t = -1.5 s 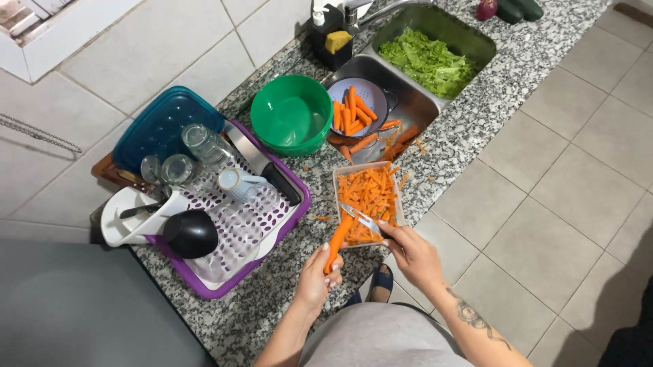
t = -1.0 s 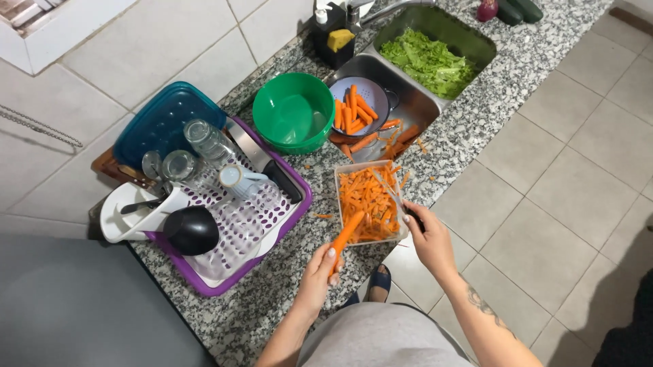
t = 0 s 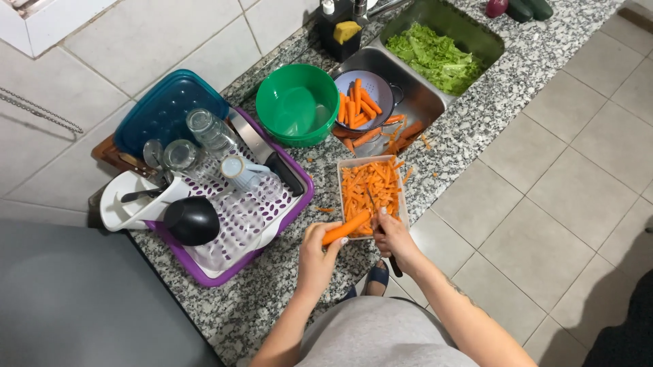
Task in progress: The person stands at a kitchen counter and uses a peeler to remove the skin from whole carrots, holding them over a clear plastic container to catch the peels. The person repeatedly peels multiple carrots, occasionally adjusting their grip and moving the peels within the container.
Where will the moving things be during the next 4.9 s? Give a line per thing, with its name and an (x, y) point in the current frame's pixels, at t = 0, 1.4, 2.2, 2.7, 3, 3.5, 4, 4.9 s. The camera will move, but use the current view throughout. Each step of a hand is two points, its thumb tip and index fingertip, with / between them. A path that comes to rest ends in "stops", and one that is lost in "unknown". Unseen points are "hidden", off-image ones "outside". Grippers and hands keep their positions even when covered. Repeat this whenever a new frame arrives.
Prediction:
black-handled metal peeler: (380, 224) (456, 173) (434, 182) (431, 178) (439, 177) (368, 224) (392, 200) (372, 229)
slender peeled carrot: (346, 228) (368, 101) stops
thick whole carrot: (366, 137) (366, 137) (369, 152) (381, 132) (387, 114) (360, 206) (347, 226) (360, 216)
left hand: (342, 238)/(340, 226) (360, 175)/(360, 173) (366, 159)/(359, 154) (390, 136)/(379, 147) (379, 125)/(378, 135) (350, 227)/(361, 227) (333, 243)/(350, 251) (357, 231)/(358, 240)
right hand: (384, 205)/(372, 229) (438, 175)/(440, 172) (424, 193)/(433, 194) (426, 192)/(435, 191) (437, 192)/(448, 180) (385, 241)/(380, 223) (399, 213)/(395, 201) (385, 238)/(375, 225)

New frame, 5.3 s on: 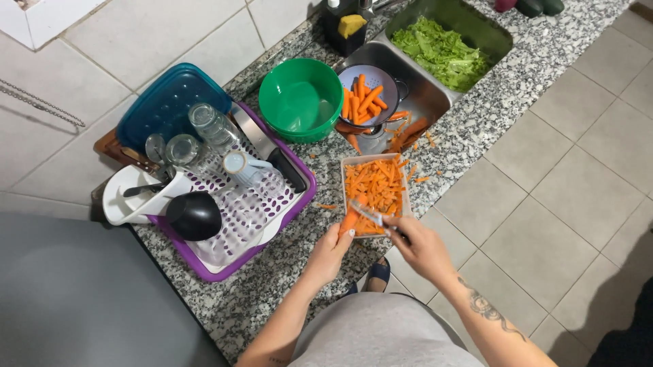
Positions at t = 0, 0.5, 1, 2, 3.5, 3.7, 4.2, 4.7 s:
black-handled metal peeler: (377, 219) (400, 200) (381, 207) (377, 227) (376, 225) (393, 204) (380, 190) (374, 215)
thick whole carrot: (349, 221) (353, 218) (355, 223) (339, 230) (353, 233) (357, 232) (357, 226) (348, 223)
left hand: (349, 234)/(352, 236) (349, 237)/(355, 241) (348, 236)/(357, 243) (332, 236)/(351, 248) (346, 234)/(363, 251) (348, 238)/(363, 256) (352, 241)/(355, 245) (340, 234)/(352, 245)
right hand: (389, 233)/(386, 223) (406, 213)/(402, 205) (388, 219)/(386, 213) (389, 242)/(387, 223) (388, 237)/(387, 228) (401, 216)/(396, 210) (373, 205)/(377, 200) (387, 227)/(382, 212)

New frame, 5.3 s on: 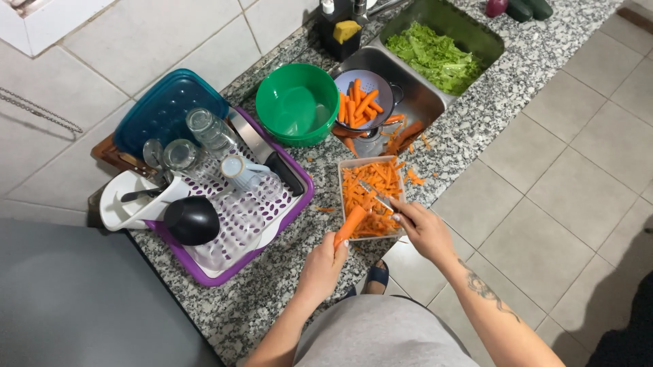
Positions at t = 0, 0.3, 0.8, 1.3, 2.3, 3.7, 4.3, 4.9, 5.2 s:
black-handled metal peeler: (385, 202) (389, 199) (390, 202) (391, 205) (393, 200) (385, 207) (367, 233) (383, 209) (361, 229)
left hand: (344, 242)/(344, 247) (342, 244)/(339, 246) (339, 235)/(350, 248) (347, 236)/(359, 249) (344, 246)/(351, 247) (340, 242)/(352, 251) (343, 236)/(354, 246) (333, 231)/(346, 246) (340, 229)/(351, 237)
right hand: (393, 218)/(388, 204) (394, 214)/(389, 203) (395, 220)/(391, 206) (393, 211)/(386, 208) (401, 215)/(399, 205) (394, 223)/(392, 214) (381, 241)/(377, 230) (395, 225)/(394, 216) (375, 244)/(374, 232)

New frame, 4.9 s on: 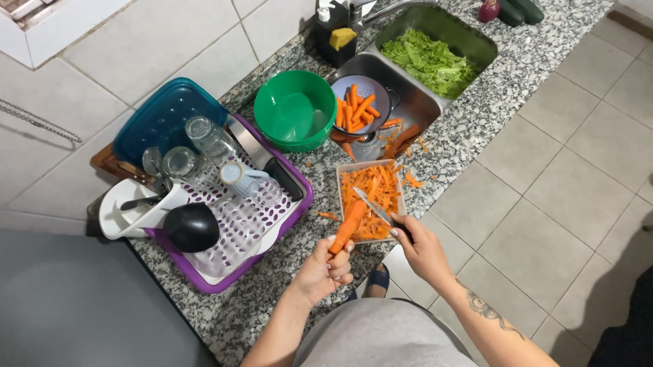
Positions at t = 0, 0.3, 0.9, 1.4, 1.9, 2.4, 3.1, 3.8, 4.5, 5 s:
black-handled metal peeler: (383, 214) (361, 234) (393, 202) (386, 197) (370, 227) (398, 202) (383, 201) (389, 208) (389, 206) (375, 205)
thick whole carrot: (348, 227) (349, 221) (355, 227) (368, 217) (352, 214) (345, 226) (366, 237) (355, 229) stops
left hand: (333, 236)/(346, 251) (340, 234)/(351, 242) (353, 244)/(350, 245) (371, 234)/(351, 222) (343, 232)/(347, 231) (333, 237)/(349, 246) (358, 244)/(368, 252) (348, 243)/(352, 254) (346, 242)/(357, 257) (352, 245)/(353, 246)
right hand: (395, 230)/(393, 220) (375, 248)/(374, 236) (395, 217)/(392, 207) (373, 215)/(376, 221) (383, 246)/(377, 218) (400, 220)/(402, 206) (371, 212)/(372, 220) (398, 224)/(395, 210) (394, 217)/(391, 210) (381, 220)/(376, 209)

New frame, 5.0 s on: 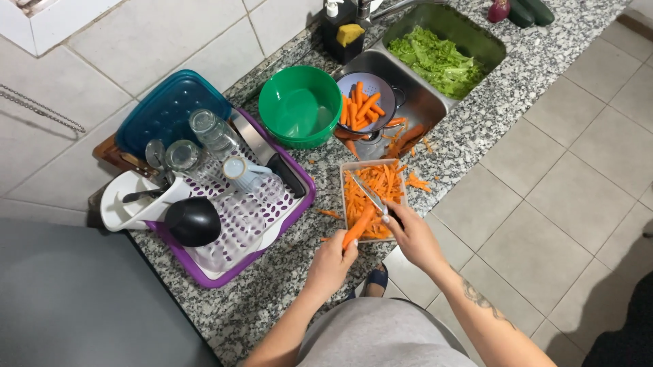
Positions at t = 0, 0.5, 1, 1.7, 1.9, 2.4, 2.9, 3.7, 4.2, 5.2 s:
black-handled metal peeler: (377, 202) (393, 204) (396, 201) (365, 232) (394, 203) (396, 204) (381, 201) (378, 225) (370, 228) (407, 217)
left hand: (354, 242)/(355, 243) (347, 245)/(347, 252) (343, 243)/(346, 248) (337, 232)/(351, 245) (339, 233)/(353, 248) (344, 231)/(357, 247) (359, 242)/(364, 248) (347, 246)/(348, 246) (343, 234)/(354, 242) (339, 233)/(338, 217)
right hand: (383, 217)/(379, 206) (403, 221)/(397, 208) (407, 218)/(401, 205) (379, 243)/(371, 227) (402, 220)/(397, 208) (407, 214)/(397, 205) (379, 209)/(376, 212) (394, 243)/(388, 226) (387, 241)/(383, 223) (413, 229)/(418, 227)

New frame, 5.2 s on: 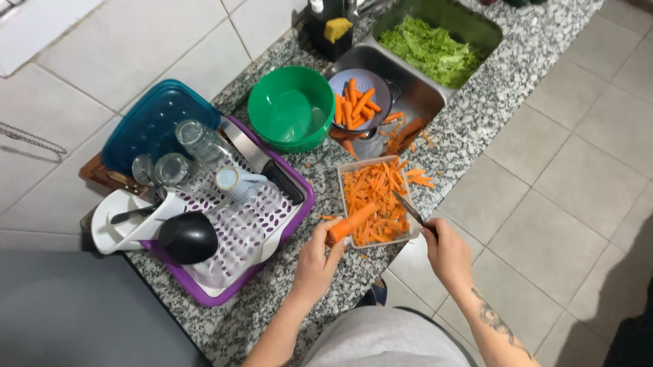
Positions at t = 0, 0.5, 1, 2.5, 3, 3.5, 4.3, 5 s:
black-handled metal peeler: (414, 214) (372, 210) (365, 213) (378, 217) (371, 222) (367, 213) (378, 210) (407, 212)
thick whole carrot: (351, 222) (365, 227) (366, 228) (351, 236) (366, 244) (367, 231) (339, 213) (368, 222)
left hand: (342, 237)/(340, 220) (364, 246)/(354, 223) (366, 245)/(357, 225) (362, 244)/(357, 225) (365, 252)/(368, 232) (369, 239)/(366, 224) (317, 204)/(324, 204) (357, 242)/(346, 233)
right hand: (422, 227)/(426, 224) (371, 231)/(384, 240) (367, 233)/(376, 248) (373, 243)/(386, 234) (360, 262)/(384, 239) (368, 233)/(374, 236) (373, 221)/(373, 225) (392, 208)/(391, 204)

